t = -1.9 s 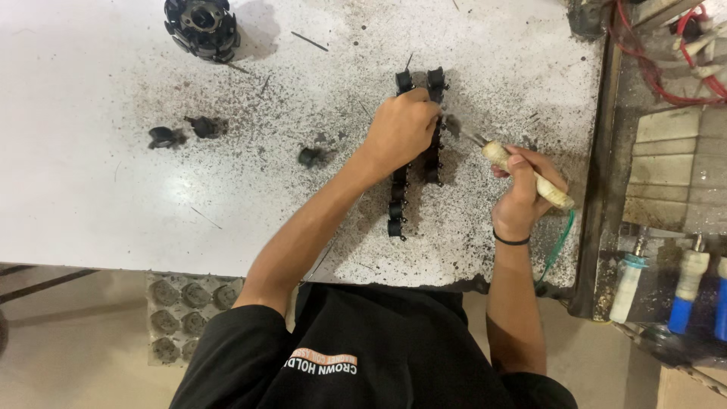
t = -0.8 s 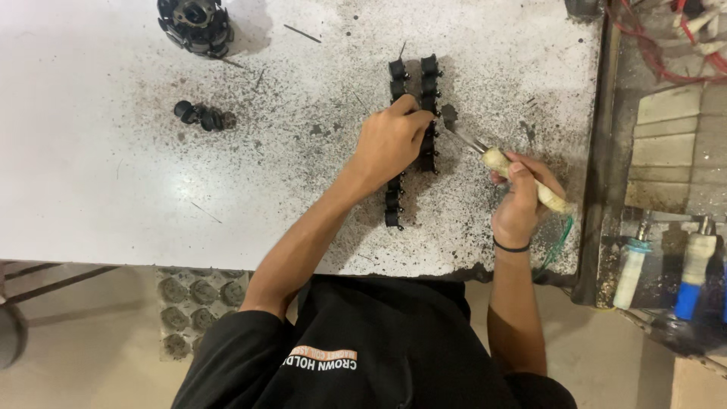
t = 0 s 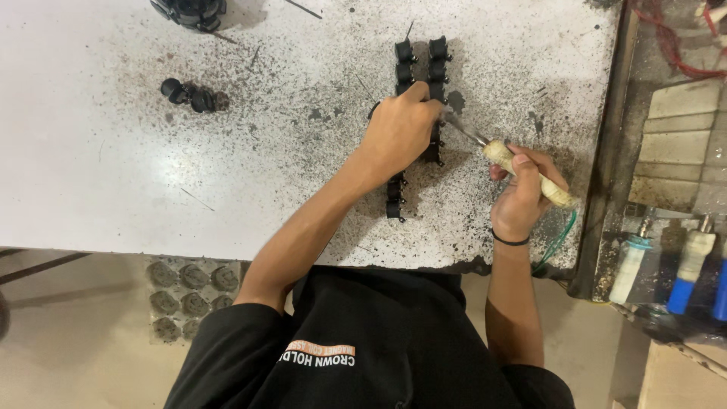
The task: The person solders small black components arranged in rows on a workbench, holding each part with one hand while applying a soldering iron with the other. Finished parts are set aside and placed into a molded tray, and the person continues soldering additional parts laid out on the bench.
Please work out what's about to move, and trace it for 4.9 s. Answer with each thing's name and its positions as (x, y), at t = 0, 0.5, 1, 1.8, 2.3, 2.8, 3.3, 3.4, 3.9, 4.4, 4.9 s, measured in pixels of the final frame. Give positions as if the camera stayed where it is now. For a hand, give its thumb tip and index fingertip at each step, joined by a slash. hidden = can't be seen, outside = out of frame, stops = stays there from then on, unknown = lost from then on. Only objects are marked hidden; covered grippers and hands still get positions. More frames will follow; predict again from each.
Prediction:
cream-handled soldering iron: (523, 170) (527, 171) (520, 172) (518, 188) (511, 192) (520, 190) (531, 191) (538, 195) (527, 199) (513, 209) (512, 212)
left hand: (428, 117)/(440, 114) (433, 115)/(437, 113) (435, 112)/(436, 108) (428, 136)/(428, 132) (427, 136)/(434, 129) (424, 135)/(433, 131) (429, 132)/(429, 123) (423, 130)/(422, 123) (420, 150)/(427, 137) (426, 157)/(431, 149) (428, 161)/(432, 152)
right hand: (525, 157)/(512, 151) (533, 161)/(524, 154) (525, 161)/(517, 152) (523, 177)/(514, 168) (515, 183)/(510, 171) (526, 180)/(517, 170) (535, 181)/(526, 171) (540, 183)/(533, 173) (531, 190)/(524, 180) (517, 201)/(509, 191) (515, 203)/(507, 195)

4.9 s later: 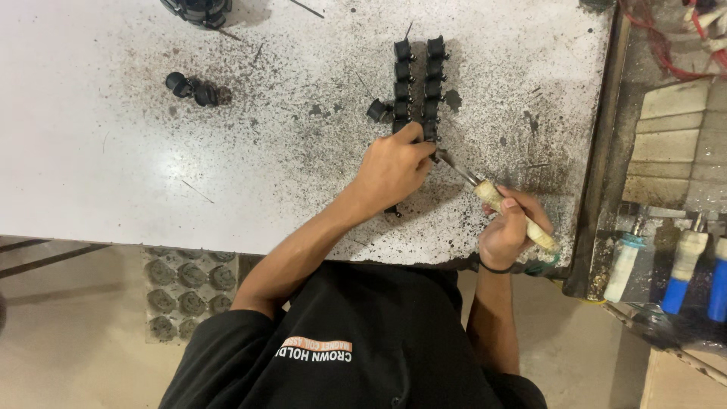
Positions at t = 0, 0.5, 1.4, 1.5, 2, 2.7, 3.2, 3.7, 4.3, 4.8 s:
cream-handled soldering iron: (508, 209) (507, 215) (508, 211) (527, 214) (668, 295) (652, 264) stops
small black coil: (378, 110) (378, 110) (378, 110) (378, 110) (378, 110) (374, 108) hidden hidden (494, 157) (430, 182)
small black coil: (206, 94) (206, 94) (206, 94) (206, 94) (206, 94) (206, 94) (227, 102) (350, 114) (513, 130) (513, 130)
small black coil: (177, 84) (177, 84) (177, 84) (177, 84) (177, 84) (177, 84) (199, 98) (349, 121) (537, 150) (537, 150)
left hand: (425, 159)/(430, 150) (424, 156)/(428, 148) (425, 149)/(424, 146) (427, 146)/(431, 141) (312, 117)/(319, 111) (209, 104)/(178, 80) (220, 102)/(198, 61) (222, 104)/(221, 89) (391, 131)/(408, 116) (428, 149)/(433, 142)
right hand: (512, 202)/(503, 194) (513, 205)/(508, 198) (512, 199)/(508, 192) (530, 210)/(528, 198) (701, 323)/(682, 302) (389, 114)/(378, 113) (252, 104)/(210, 58) (356, 46)/(362, 27) (475, 156)/(497, 130) (438, 189)/(444, 179)

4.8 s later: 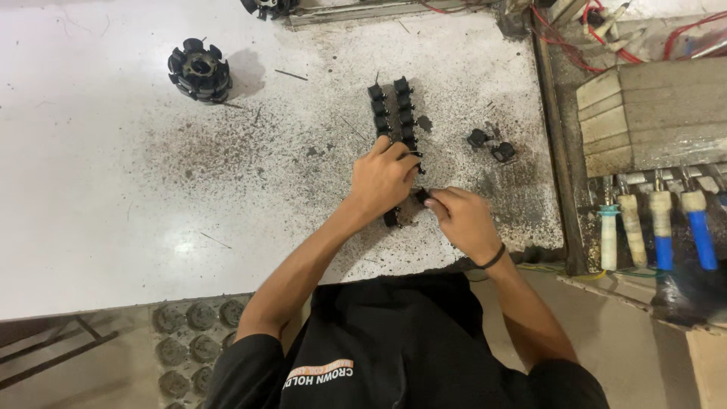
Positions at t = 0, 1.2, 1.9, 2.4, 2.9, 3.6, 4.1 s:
white soldering iron with teal collar: (609, 233) (609, 233) (609, 233) (606, 259) (499, 238) (522, 238) (526, 242)
small black coil: (421, 197) (417, 195) (416, 186) (416, 180) (416, 180) hidden hidden
small black coil: (478, 139) (492, 153) (451, 177) (418, 195) (418, 195) hidden hidden
small black coil: (503, 151) hidden hidden (419, 210) stops
left hand: (413, 169)/(416, 162) (415, 187)/(414, 181) (413, 199)/(412, 195) (426, 231)/(431, 228) (496, 243)/(501, 241) (412, 182)/(419, 171) (418, 198)/(420, 192)
right hand: (430, 202)/(432, 193) (486, 153)/(501, 139) (503, 204)/(508, 206) (597, 255)/(612, 257) (501, 248)/(513, 241) (510, 234)/(507, 213) (509, 236)/(506, 221)

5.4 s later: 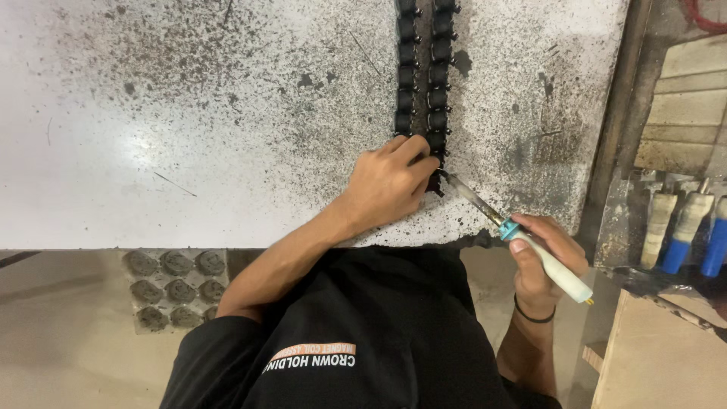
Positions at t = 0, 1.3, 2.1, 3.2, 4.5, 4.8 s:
white soldering iron with teal collar: (536, 253) (538, 273) (527, 276) (527, 234) (523, 213) (524, 213)
left hand: (425, 172)/(433, 165) (401, 187)/(426, 161) (421, 202)/(431, 195) (413, 173)/(429, 155) (425, 152)/(430, 142) (421, 152)/(428, 142)
right hand: (520, 245)/(522, 215) (520, 256)/(519, 234) (503, 254)/(511, 231) (507, 226)/(508, 210) (505, 205)/(504, 188) (504, 204)/(502, 188)

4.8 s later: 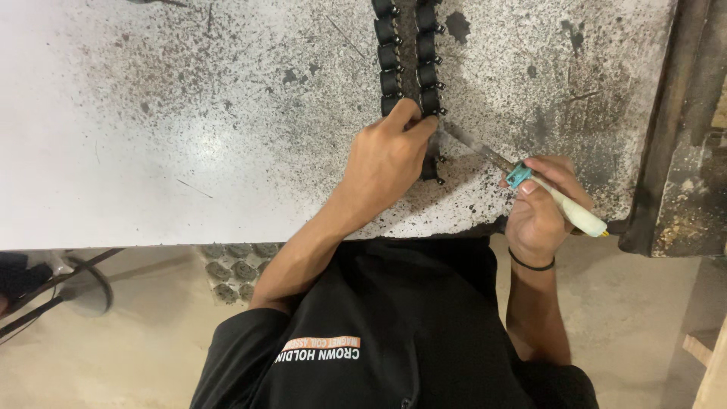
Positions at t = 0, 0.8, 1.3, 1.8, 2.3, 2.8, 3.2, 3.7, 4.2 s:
white soldering iron with teal collar: (549, 195) (558, 194) (570, 194) (567, 212) (571, 211) (556, 226) (570, 221) (566, 223) (571, 240)
left hand: (425, 135)/(432, 122) (427, 138)/(436, 122) (428, 130)/(438, 121) (423, 153)/(432, 136) (436, 167)/(443, 152) (435, 164)/(443, 148) (437, 164)/(439, 153) (442, 161)/(442, 150) (429, 184)/(438, 163)
right hand: (531, 185)/(528, 166) (543, 184)/(542, 165) (549, 185)/(552, 160) (555, 202)/(552, 176) (558, 201)/(550, 178) (543, 218)/(560, 197) (553, 210)/(548, 185) (550, 209)/(552, 184) (556, 228)/(553, 205)

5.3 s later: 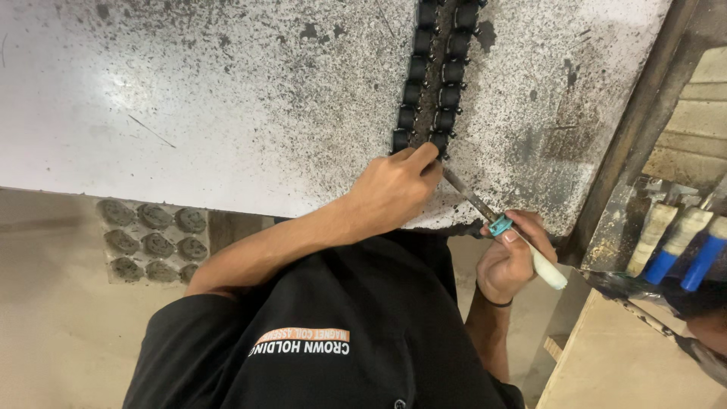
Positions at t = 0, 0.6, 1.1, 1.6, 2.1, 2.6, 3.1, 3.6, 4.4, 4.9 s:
white soldering iron with teal collar: (523, 247) (519, 253) (526, 253) (584, 267) (609, 281) (611, 229) stops
test probes with red wires: hidden hidden hidden hidden hidden outside outside outside (725, 62) (673, 181)
left hand: (420, 187)/(427, 172) (419, 186)/(430, 167) (418, 182)/(427, 171) (419, 178)/(434, 159) (282, 158)/(287, 152) (280, 160)/(274, 157) (279, 161)/(278, 157) (284, 167)/(285, 161) (286, 158)/(285, 153) (286, 158)/(286, 156)
right hand: (513, 235)/(510, 217) (506, 242)/(507, 220) (515, 239)/(516, 218) (583, 257)/(589, 237) (635, 307)/(623, 281) (604, 228)/(620, 221) outside outside unknown

